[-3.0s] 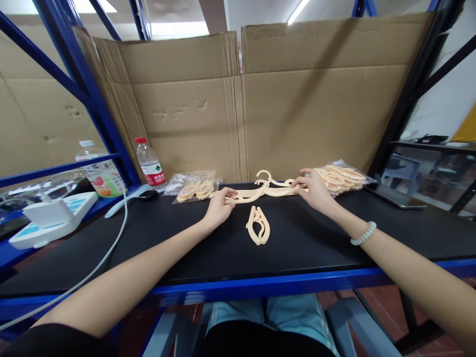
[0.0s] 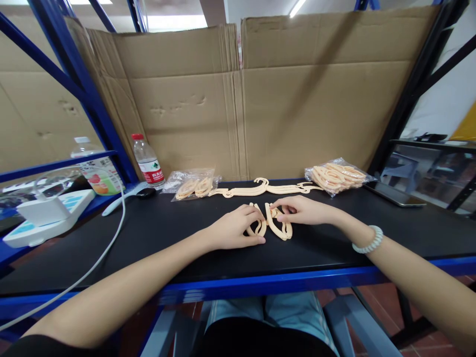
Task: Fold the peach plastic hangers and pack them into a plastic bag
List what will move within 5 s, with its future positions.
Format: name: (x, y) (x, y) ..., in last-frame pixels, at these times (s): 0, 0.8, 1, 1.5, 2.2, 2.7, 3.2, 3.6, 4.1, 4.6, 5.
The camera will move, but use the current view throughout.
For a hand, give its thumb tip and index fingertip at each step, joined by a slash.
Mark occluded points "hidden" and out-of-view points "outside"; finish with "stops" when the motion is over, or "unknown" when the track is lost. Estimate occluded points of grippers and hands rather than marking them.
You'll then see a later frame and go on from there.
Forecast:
peach folding plastic hanger: (256, 222) (253, 217) (252, 216) (252, 216) (250, 213) stops
peach folding plastic hanger: (279, 222) (273, 217) (273, 216) (272, 214) (270, 212) stops
left hand: (264, 243)/(268, 223) (261, 235)/(264, 219) (261, 234)/(263, 218) (261, 232)/(262, 216) (254, 228)/(258, 220) (253, 226)/(258, 219) (254, 227)/(258, 216) (255, 221)/(257, 215) (235, 202)/(236, 201) (231, 202)/(230, 195) (230, 201)/(229, 199)
right hand: (277, 220)/(270, 211) (278, 235)/(262, 212) (278, 233)/(262, 210) (276, 206)/(269, 202) (274, 223)/(267, 215) (272, 220)/(268, 216) (272, 209)/(266, 205) (272, 210)/(265, 204) (299, 185)/(295, 187) (299, 193)/(293, 189) (293, 194)/(293, 195)

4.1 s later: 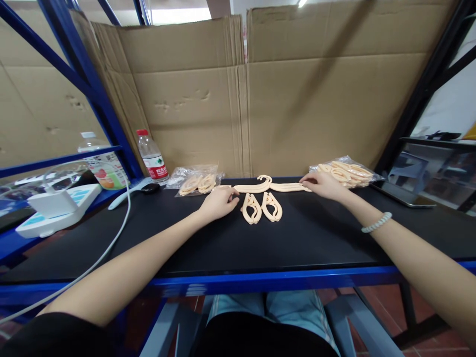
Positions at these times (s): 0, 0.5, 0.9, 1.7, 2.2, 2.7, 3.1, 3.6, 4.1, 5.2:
peach folding plastic hanger: (267, 185) (268, 185) (268, 183) (269, 175) (264, 183) (263, 183) (263, 183) (267, 194) (269, 208) (266, 215)
left hand: (238, 199)/(239, 197) (233, 199)/(233, 192) (233, 197)/(232, 195) (239, 193)/(236, 185) (239, 197)/(240, 190) (236, 198)/(240, 190) (237, 193)/(239, 184) (243, 187)/(241, 186) (256, 197)/(250, 199) (258, 195)/(256, 198)
right hand: (303, 183)/(299, 185) (303, 191)/(297, 187) (296, 191)/(296, 193) (301, 181)/(301, 183) (293, 188)/(293, 190) (294, 184)/(293, 184) (294, 184)/(294, 173) (301, 174)/(301, 166) (275, 199)/(266, 194) (272, 206)/(263, 210)

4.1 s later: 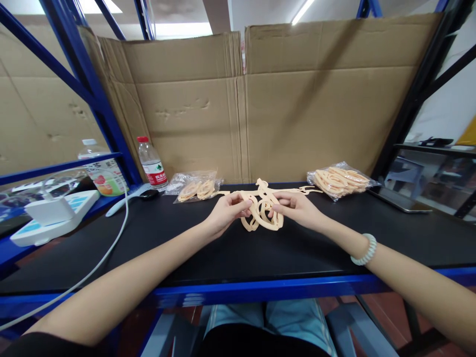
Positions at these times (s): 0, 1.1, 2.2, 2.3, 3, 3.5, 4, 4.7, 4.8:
peach folding plastic hanger: (249, 219) (249, 219) (233, 214) (231, 210) (239, 207) (245, 205) (243, 209) stops
peach folding plastic hanger: (270, 214) (270, 214) (270, 214) (250, 216) (264, 209) stops
peach folding plastic hanger: (268, 214) (265, 221) (271, 213) (270, 214) (278, 204) (279, 203) (281, 206) stops
left hand: (255, 203)/(249, 205) (257, 201)/(255, 205) (246, 228)/(244, 205) (250, 242)/(247, 210) unknown
right hand: (273, 206)/(264, 201) (271, 213)/(261, 217) (276, 205)/(269, 203) (274, 214)/(265, 203) (270, 226)/(265, 203) (275, 210)/(269, 192) (304, 191)/(297, 187) (295, 194)/(295, 196) (296, 193)/(295, 195)

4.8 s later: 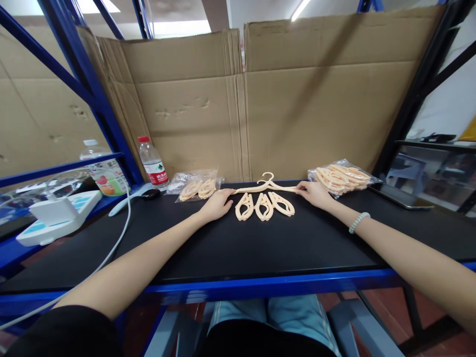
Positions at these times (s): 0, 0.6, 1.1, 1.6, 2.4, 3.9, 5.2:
peach folding plastic hanger: (269, 184) (280, 162) (259, 186) (258, 184) (259, 183) (274, 218) (279, 206)
left hand: (231, 201)/(237, 192) (233, 194)/(228, 181) (246, 201)/(237, 179) (244, 201)/(245, 191) (244, 199)/(244, 190) (264, 207)/(261, 207) (228, 197)/(224, 203)
right hand: (297, 190)/(296, 192) (302, 180)/(302, 182) (294, 186)/(292, 187) (293, 185)/(292, 185) (293, 186)/(289, 183) (270, 211)/(261, 208) (281, 193)/(267, 201)

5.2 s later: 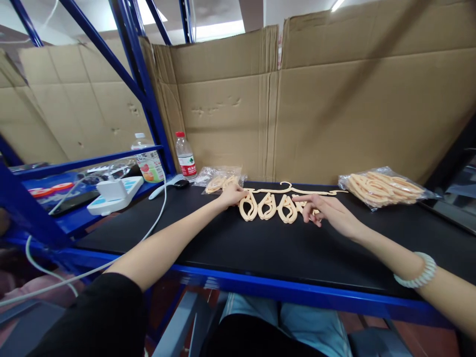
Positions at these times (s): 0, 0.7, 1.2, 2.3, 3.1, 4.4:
peach folding plastic hanger: (248, 206) (249, 206) (254, 205) (261, 200) stops
peach folding plastic hanger: (267, 206) (267, 206) (267, 206) (279, 204) stops
peach folding plastic hanger: (287, 209) (287, 209) (287, 209) (299, 206) stops
peach folding plastic hanger: (306, 208) (306, 208) (312, 207) (316, 205) stops
peach folding plastic hanger: (289, 189) (289, 189) (289, 189) (289, 189) (289, 189) (289, 179)
left hand: (250, 193)/(246, 198) (250, 225)/(259, 207) (256, 218)/(266, 208) (280, 223)/(285, 206) (261, 195)/(261, 192) (251, 184)/(251, 181)
right hand: (310, 195)/(292, 202) (310, 194)/(294, 202) (317, 190)/(311, 196) (299, 216)/(292, 202) (320, 191)/(312, 185) (333, 178)/(325, 182)

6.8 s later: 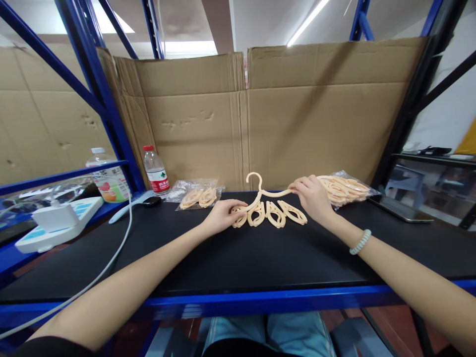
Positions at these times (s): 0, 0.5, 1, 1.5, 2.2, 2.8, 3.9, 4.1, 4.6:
peach folding plastic hanger: (260, 192) (264, 196) (259, 190) (259, 186) (264, 218) (267, 215) (266, 224) (264, 229) (291, 210)
left hand: (245, 213)/(249, 207) (242, 211)/(245, 206) (242, 208)/(242, 204) (238, 198)/(235, 192) (253, 208)/(247, 204) (258, 212)/(252, 211) (258, 210)/(253, 213) (258, 211)/(253, 215) (263, 211)/(260, 207)
right hand: (294, 189)/(288, 191) (296, 188)/(290, 190) (295, 190)/(288, 191) (291, 189)/(294, 182) (281, 196)/(282, 193) (271, 210)/(273, 204) (266, 221)/(267, 213) (263, 222)/(267, 217) (279, 201)/(280, 193)

